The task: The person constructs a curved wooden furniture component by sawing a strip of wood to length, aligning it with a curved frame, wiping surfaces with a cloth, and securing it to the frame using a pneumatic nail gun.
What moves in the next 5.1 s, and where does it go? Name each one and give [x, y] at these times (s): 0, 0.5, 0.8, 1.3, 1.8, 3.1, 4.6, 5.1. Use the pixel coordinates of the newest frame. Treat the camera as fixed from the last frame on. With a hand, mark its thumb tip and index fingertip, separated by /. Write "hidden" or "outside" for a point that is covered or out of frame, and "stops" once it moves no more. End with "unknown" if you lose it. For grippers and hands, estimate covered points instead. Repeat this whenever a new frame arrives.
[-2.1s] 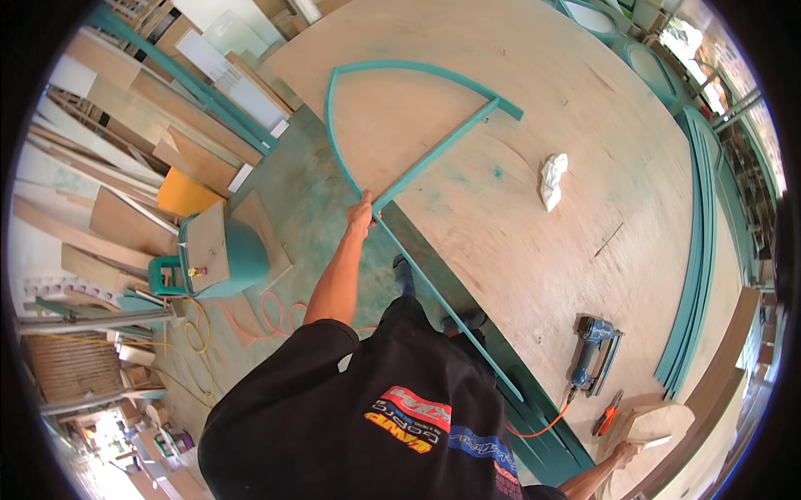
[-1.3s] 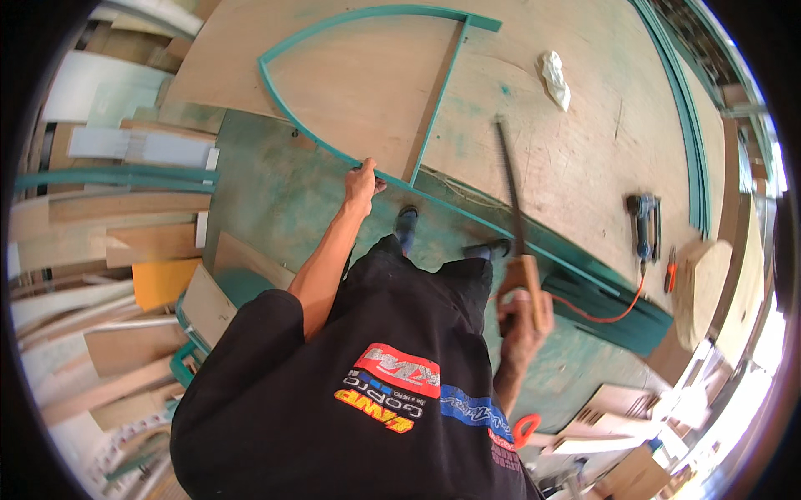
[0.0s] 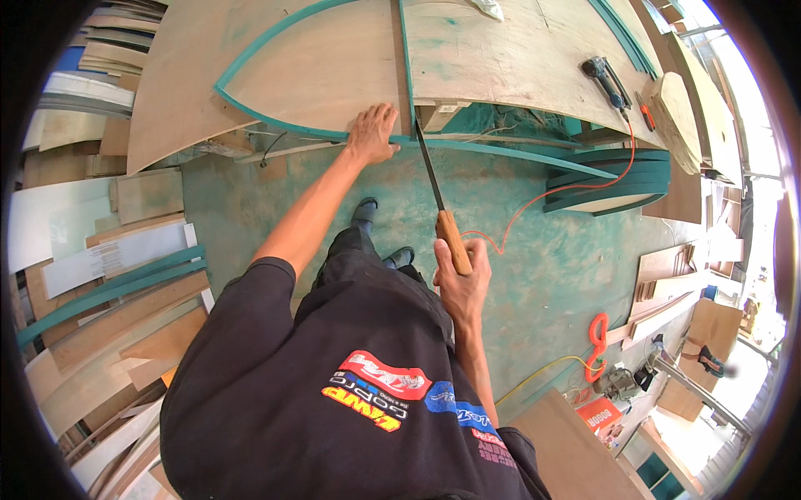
hand saw with wooden handle: [441, 204] [429, 186] [435, 194] [434, 182] [438, 205] [433, 176] [435, 149] [431, 148]
left hand: [397, 146]/[391, 116] [389, 144]/[394, 105] [389, 134]/[394, 107] [387, 143]/[394, 104] [385, 144]/[392, 105] [439, 118]/[429, 103] [496, 179]/[515, 174] [495, 179]/[514, 173]
right hand: [440, 243]/[452, 255] [434, 222]/[448, 205] [441, 226]/[453, 207] [441, 214]/[449, 197] [442, 232]/[452, 208] [432, 204]/[444, 188] [431, 161]/[451, 154] [428, 161]/[446, 157]

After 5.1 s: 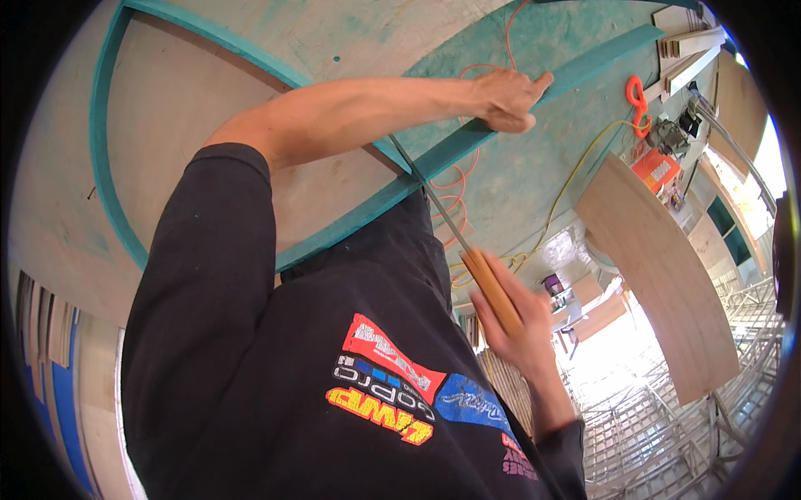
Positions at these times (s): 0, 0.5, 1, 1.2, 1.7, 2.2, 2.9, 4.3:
hand saw with wooden handle: [457, 234] [433, 198] [427, 189] [464, 242] [471, 252] [473, 260] [425, 185] [424, 186]
right hand: [476, 293]/[487, 251] [456, 252]/[462, 209] [455, 251]/[459, 210] [485, 302]/[496, 258] [481, 311]/[497, 263] [479, 312]/[496, 267] [443, 244]/[454, 201] [451, 244]/[455, 202]

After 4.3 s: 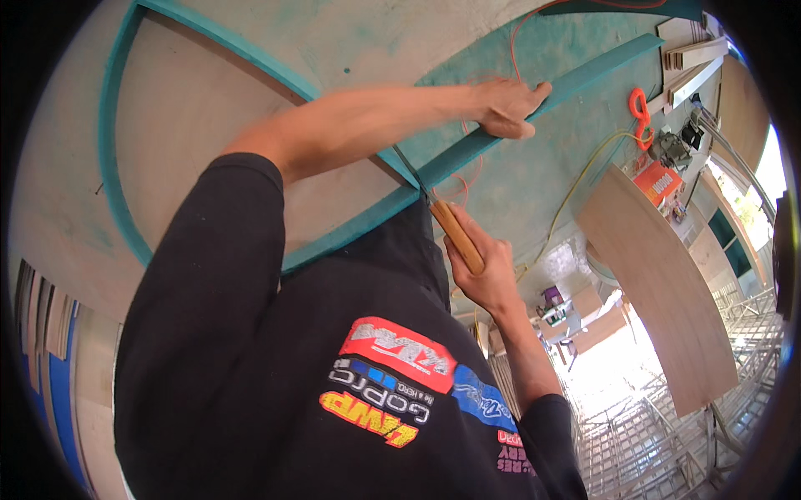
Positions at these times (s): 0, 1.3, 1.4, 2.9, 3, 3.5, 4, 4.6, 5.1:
teal arched wooden frame: [230, 135] [230, 135] [230, 135] [230, 135] [230, 135] [230, 135] [230, 135] [230, 135] [219, 151]
teal wooden strip: [541, 102] [544, 105] [543, 103] [560, 86] [576, 91] outside [316, 95] [345, 92] [356, 116]
hand saw with wooden handle: [428, 196] [454, 236] [445, 220] [518, 212] [517, 216] [563, 169] [679, 72] hidden hidden
left hand: [522, 125]/[530, 98] [521, 128]/[531, 99] [521, 126]/[531, 97] [537, 113]/[546, 81] [547, 116]/[562, 81] [470, 63]/outside [365, 157]/[340, 156] [404, 137]/[393, 142] [411, 148]/[400, 157]
right hand: [452, 253]/[458, 212] [483, 310]/[489, 266] [470, 285]/[475, 240] [515, 238]/[522, 220] [511, 236]/[518, 222] [548, 189]/[559, 174] [669, 99]/[665, 77] outside outside

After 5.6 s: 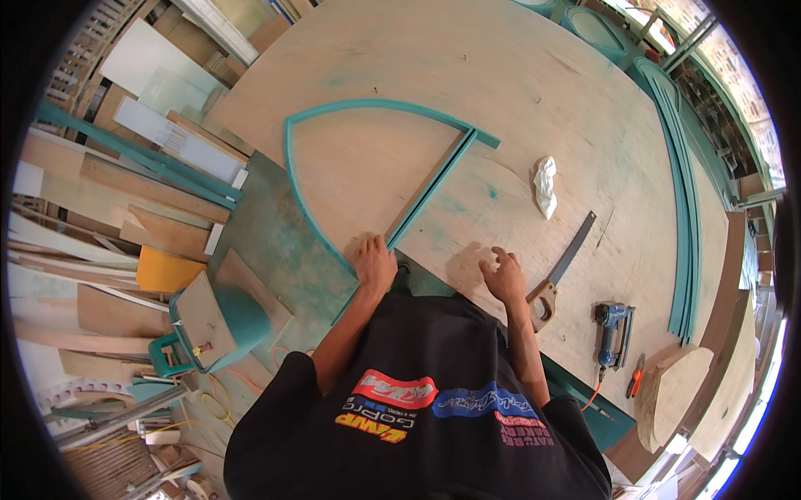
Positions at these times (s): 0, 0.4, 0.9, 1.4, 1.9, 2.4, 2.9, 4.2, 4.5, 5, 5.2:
teal arched wooden frame: [373, 169] [370, 172] [363, 178] [363, 204] [391, 211] [388, 195] [380, 186] [393, 162] stops
teal wooden strip: [400, 234] [399, 229] [378, 235] [382, 264] [386, 283] [361, 266] [348, 248] [346, 208] [352, 216] [337, 218] [342, 212]
left hand: [390, 251]/[380, 239] [394, 243]/[388, 237] [369, 251]/[364, 249] [353, 292]/[349, 286] [349, 292]/[352, 287] [321, 258]/[327, 254] [307, 235]/[315, 234] [324, 195]/[334, 195] [310, 188]/[322, 184] [294, 203]/[298, 173] [297, 193]/[306, 169]
right hand: [484, 263]/[496, 249] [463, 273]/[469, 261] [445, 221]/[443, 224] [459, 212]/[432, 221] [488, 262]/[454, 263] [459, 289]/[421, 274] [444, 285]/[410, 268] [411, 248]/[413, 254] [408, 244]/[410, 246] [404, 257]/[397, 253] [411, 248]/[402, 243]

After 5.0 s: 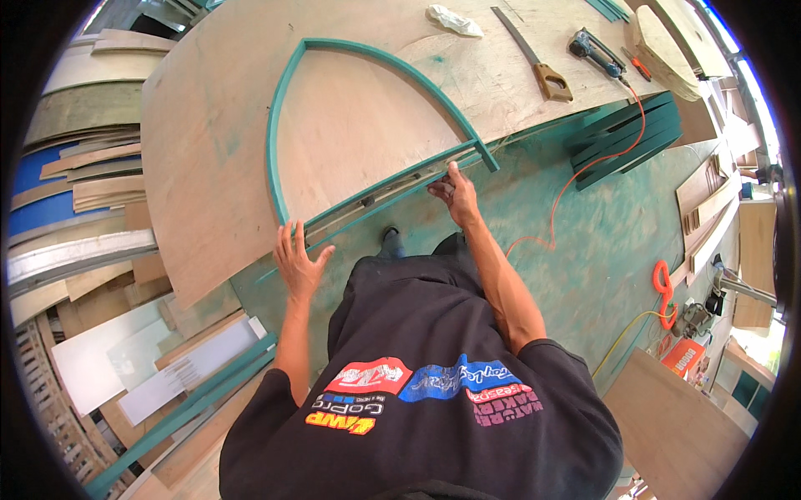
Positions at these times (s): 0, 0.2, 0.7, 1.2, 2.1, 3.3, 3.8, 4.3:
teal wooden strip: [373, 210] [372, 199] [362, 195] [352, 190] [356, 184] [360, 183] [353, 185] [351, 186]
left hand: [331, 246]/[304, 222] [322, 238]/[303, 214] [311, 223]/[303, 221] [306, 219]/[296, 205] [287, 229]/[278, 213] [341, 196]/[348, 183] [341, 195]/[346, 183] [335, 201]/[341, 186]
right hand: [454, 162]/[441, 172] [448, 151]/[435, 161] [447, 140]/[434, 154] [446, 134]/[428, 155] [443, 134]/[449, 140] [457, 130]/[461, 142] [455, 128]/[456, 138] [444, 146]/[448, 145]

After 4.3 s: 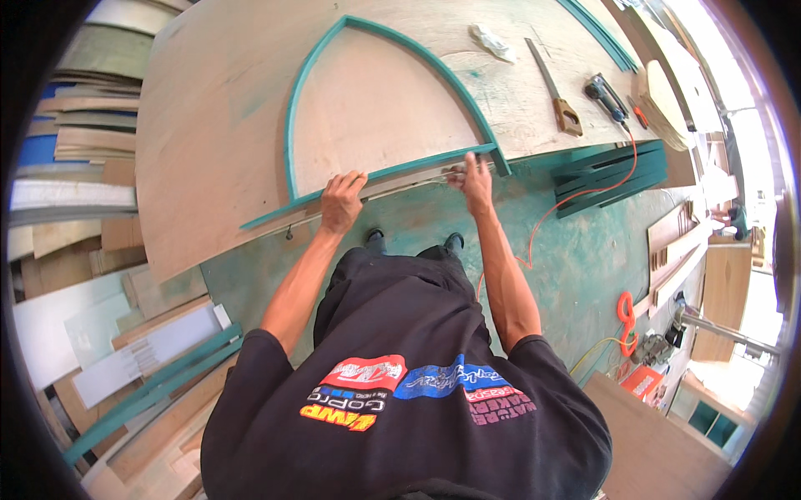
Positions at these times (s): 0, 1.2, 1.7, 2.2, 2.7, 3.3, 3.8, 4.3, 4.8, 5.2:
teal arched wooden frame: [378, 112] [378, 112] [384, 112] [389, 107] [395, 116] stops
teal wooden strip: [372, 177] [378, 193] [375, 189] [373, 177] [371, 186] [378, 192] [380, 194] [391, 195] [395, 191] [391, 203]
white cloth: [493, 43] [493, 43] [493, 43] [493, 43] [493, 43] [486, 41] [514, 80] [537, 146] [553, 177] [546, 178]
left hand: [354, 188]/[365, 175] [348, 204]/[342, 193] [365, 179]/[353, 196] [370, 173]/[357, 185] [368, 179]/[359, 187] [370, 186]/[369, 193] [384, 187]/[381, 197] [375, 192]/[377, 197] [366, 193]/[366, 188] [377, 202]/[372, 199]
right hand: [468, 157]/[468, 157] [569, 134]/[562, 136] [486, 161]/[477, 157] [486, 157]/[476, 150] [508, 141]/[497, 143] [477, 64]/[491, 45] [513, 76]/[496, 79] [524, 140]/[513, 142] [531, 161]/[522, 167] [521, 159]/[515, 167]

